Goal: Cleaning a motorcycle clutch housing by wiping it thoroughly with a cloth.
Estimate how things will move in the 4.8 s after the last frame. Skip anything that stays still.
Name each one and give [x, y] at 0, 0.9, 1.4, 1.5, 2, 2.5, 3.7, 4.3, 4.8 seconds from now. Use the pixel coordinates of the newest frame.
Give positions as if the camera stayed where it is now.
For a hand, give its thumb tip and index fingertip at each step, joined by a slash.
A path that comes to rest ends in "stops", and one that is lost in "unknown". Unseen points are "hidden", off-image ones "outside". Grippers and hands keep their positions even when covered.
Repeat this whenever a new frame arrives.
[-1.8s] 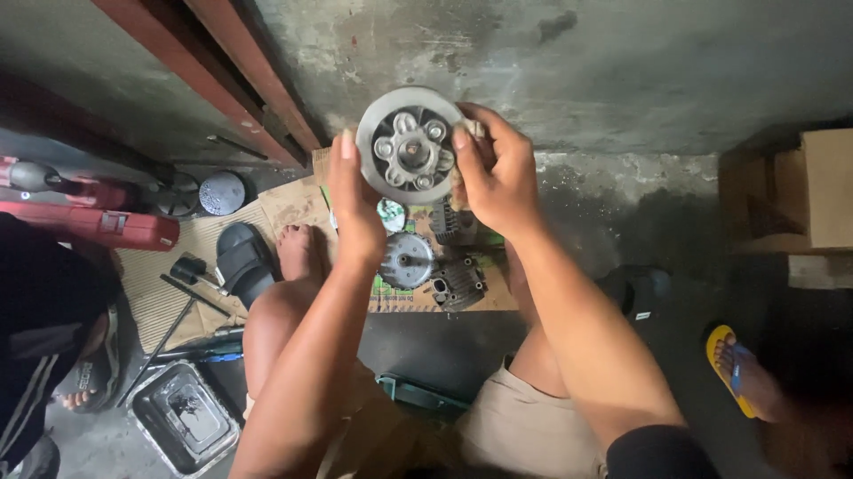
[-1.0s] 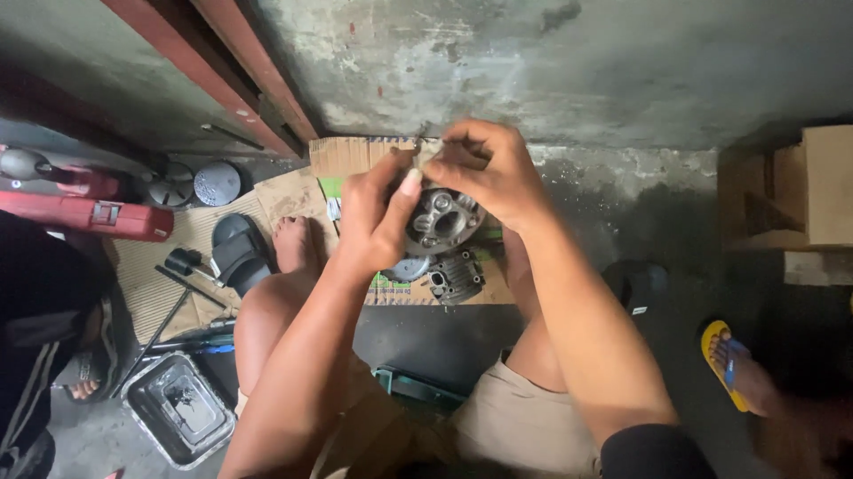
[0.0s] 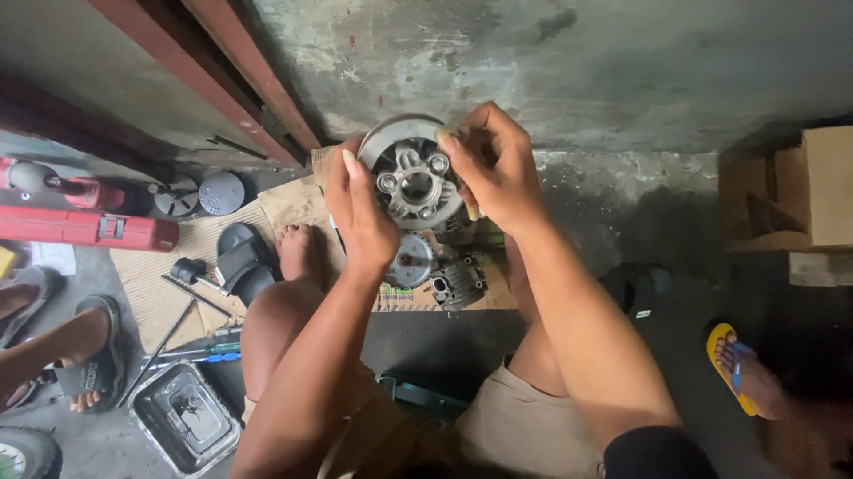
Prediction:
round metal clutch housing: [412, 174] [419, 205] [413, 210] [415, 208] [419, 219] [421, 227] [406, 202] [367, 157] [404, 187]
small brown cloth rag: [461, 144] [453, 155] [451, 165] [448, 160] [440, 174] [427, 173] [442, 157] [434, 157] [459, 144]
left hand: [345, 157]/[382, 139] [381, 165]/[396, 175] [371, 171]/[391, 174] [379, 169]/[398, 168] [398, 177]/[407, 173] [406, 179]/[414, 177] [367, 161]/[388, 171] [304, 140]/[341, 140] [350, 148]/[346, 191]
right hand: [444, 139]/[449, 143] [442, 161]/[469, 188] [441, 167]/[447, 186] [442, 164]/[452, 183] [442, 184]/[451, 199] [424, 181]/[467, 204] [432, 164]/[443, 172] [410, 158]/[428, 129] [435, 137]/[478, 114]

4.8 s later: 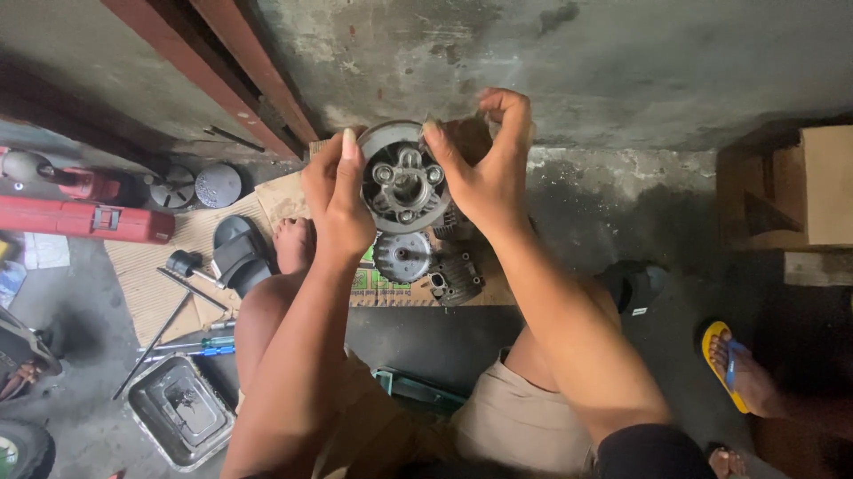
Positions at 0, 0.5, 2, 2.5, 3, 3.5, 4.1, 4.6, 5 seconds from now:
round metal clutch housing: [404, 180] [392, 178] [430, 181] [425, 190] [424, 212] [427, 147] [393, 163] [399, 206] [404, 226]
small brown cloth rag: [460, 137] [422, 135] [456, 126] [441, 132] [432, 160] [465, 96] [425, 125] [424, 156] [409, 166]
left hand: [350, 138]/[345, 182] [337, 135]/[363, 159] [378, 139]/[398, 152] [390, 139]/[410, 148] [396, 156]/[399, 178] [379, 129]/[392, 116] [334, 136]/[364, 136] [362, 151]/[373, 183] [393, 171]/[388, 196]
right hand: [435, 129]/[479, 107] [432, 143]/[423, 138] [445, 126]/[441, 122] [447, 122]/[443, 143] [422, 185]/[414, 167] [450, 103]/[442, 117] [435, 139]/[422, 132] [417, 175]/[414, 167] [401, 183]/[405, 181]

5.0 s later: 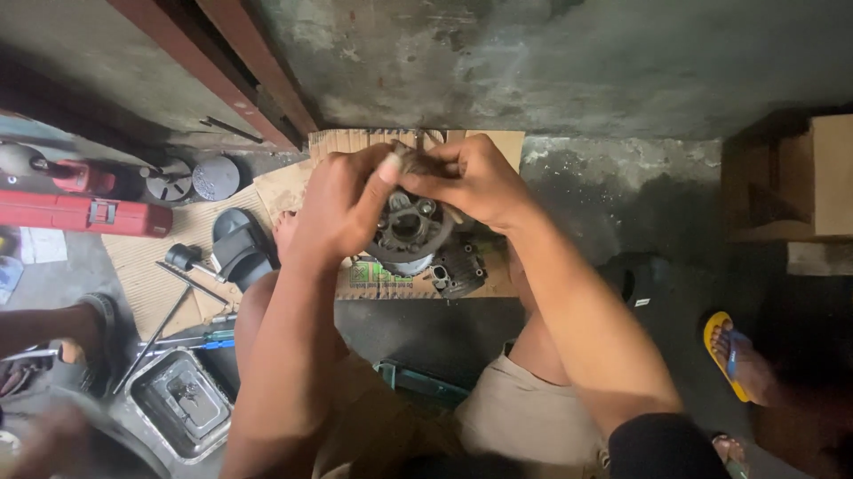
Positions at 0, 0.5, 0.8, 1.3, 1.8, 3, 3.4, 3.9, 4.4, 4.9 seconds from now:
round metal clutch housing: [408, 221] [409, 140] [401, 163] [399, 187] [407, 196] [411, 162] [425, 198] [418, 186] [422, 151] [429, 222]
small brown cloth rag: [412, 158] [455, 105] [446, 130] [441, 146] [437, 145] [454, 124] [440, 143] [437, 132] [468, 109] [427, 153]
left hand: [397, 165]/[392, 190] [342, 125]/[362, 116] [345, 117]/[365, 111] [344, 129]/[380, 140] [360, 128]/[401, 146] [341, 134]/[369, 132] [400, 158]/[402, 148] [357, 121]/[383, 128] [354, 126]/[384, 110] [408, 161]/[423, 167]
right hand: [404, 177]/[408, 174] [447, 114]/[446, 122] [436, 140]/[429, 142] [419, 159]/[430, 177] [421, 153]/[427, 179] [437, 126]/[442, 159] [423, 152]/[436, 170] [416, 134]/[422, 155] [451, 102]/[450, 139] [416, 169]/[431, 184]

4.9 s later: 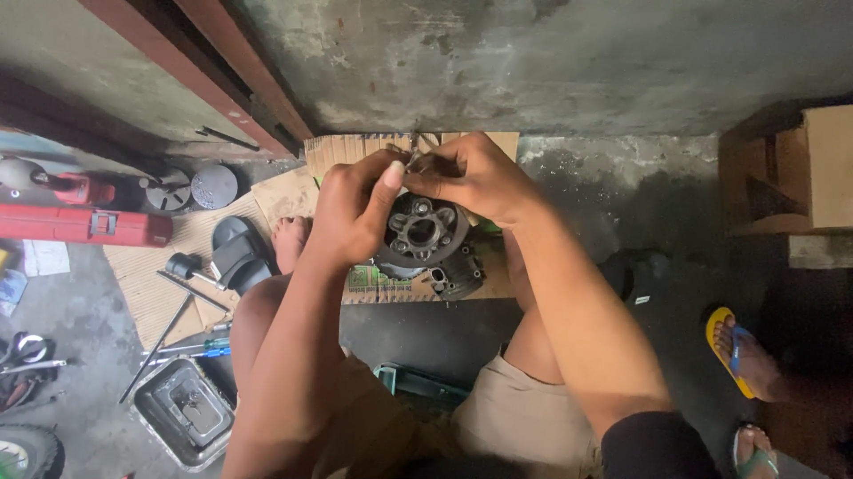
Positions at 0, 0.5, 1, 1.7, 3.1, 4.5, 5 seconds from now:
round metal clutch housing: [420, 226] [412, 143] [409, 190] [398, 179] [404, 139] [417, 218] [371, 158]
small brown cloth rag: [416, 158] [460, 101] [436, 129] [433, 119] [448, 92] [405, 155] [410, 120]
left hand: [395, 167]/[411, 172] [353, 143]/[364, 117] [373, 140]/[394, 137] [351, 127]/[380, 120] [354, 138]/[372, 119] [405, 172]/[401, 185] [309, 132]/[339, 119]
right hand: [405, 174]/[421, 189] [447, 101]/[465, 141] [417, 121]/[420, 153] [456, 126]/[426, 118] [440, 100]/[438, 128] [406, 171]/[410, 158] [414, 148]/[404, 138]

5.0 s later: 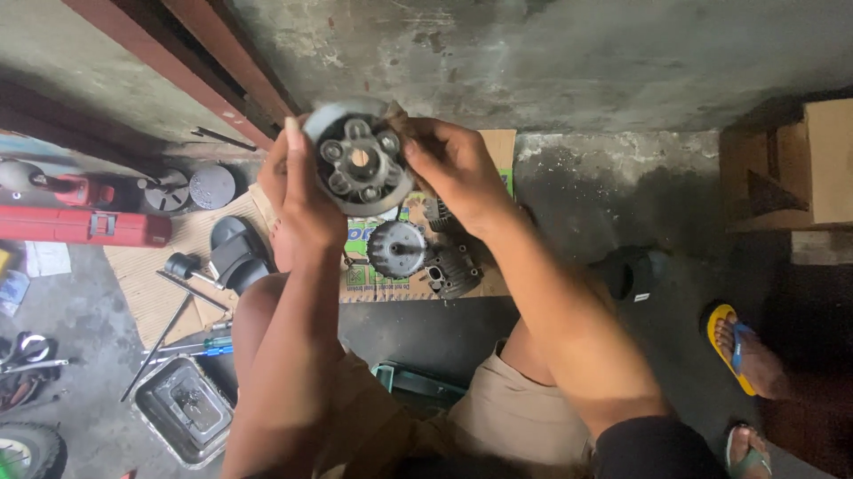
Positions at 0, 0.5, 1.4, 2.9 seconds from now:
round metal clutch housing: [360, 158] [370, 159] [381, 140] [388, 181]
small brown cloth rag: [399, 120] [406, 113] [422, 94] [404, 129]
left hand: [297, 132]/[328, 119] [305, 128]/[342, 127] [312, 142]/[337, 126] [334, 135]/[376, 134]
right hand: [403, 147]/[393, 137] [409, 129]/[402, 147] [422, 107]/[418, 126] [406, 139]/[405, 155]

